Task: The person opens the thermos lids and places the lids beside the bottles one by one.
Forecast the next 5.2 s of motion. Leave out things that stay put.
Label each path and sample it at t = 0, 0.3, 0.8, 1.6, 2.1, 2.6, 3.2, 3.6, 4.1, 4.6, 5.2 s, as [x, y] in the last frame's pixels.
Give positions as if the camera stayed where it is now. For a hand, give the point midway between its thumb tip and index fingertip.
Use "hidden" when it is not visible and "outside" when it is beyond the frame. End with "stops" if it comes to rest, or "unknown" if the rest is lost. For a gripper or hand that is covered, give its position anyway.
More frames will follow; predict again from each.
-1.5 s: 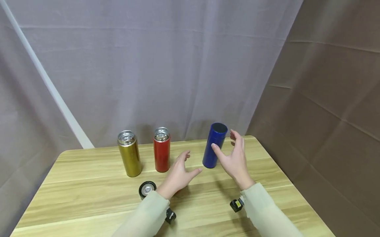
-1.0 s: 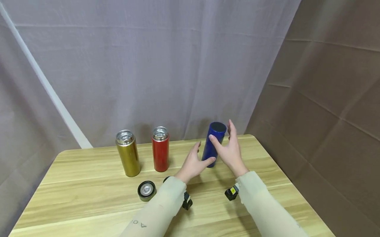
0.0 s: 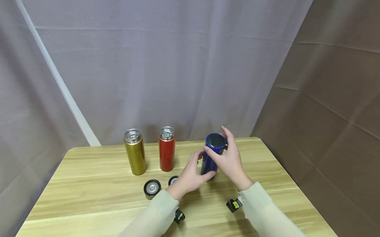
blue thermos bottle: [211, 160] [197, 173] [178, 174] [162, 175] [168, 182] [165, 189] [157, 178] [157, 179] [155, 181] [152, 181] [155, 177]
blue thermos lid: [216, 143] [202, 150] [201, 155] [195, 162] [194, 167] [194, 172] [192, 172] [191, 171] [189, 173] stops
left hand: [216, 160] [209, 164] [197, 168] [184, 170] [185, 177] [188, 183] [178, 173] [178, 174] [176, 177] [174, 178] [175, 174]
right hand: [219, 137] [208, 142] [205, 148] [197, 160] [195, 165] [195, 170] [196, 166] [194, 168] [192, 171] [189, 173] [191, 170]

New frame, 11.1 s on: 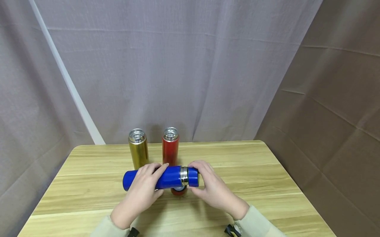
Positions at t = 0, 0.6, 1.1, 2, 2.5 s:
blue thermos bottle: [155, 178] [165, 172] [172, 166] [192, 164] [196, 159]
blue thermos lid: [193, 177] [202, 175] [205, 180] [204, 189] [202, 190]
left hand: [174, 176] [175, 169] [184, 161] [200, 158] [203, 153]
right hand: [195, 176] [202, 173] [207, 178] [207, 186] [205, 187]

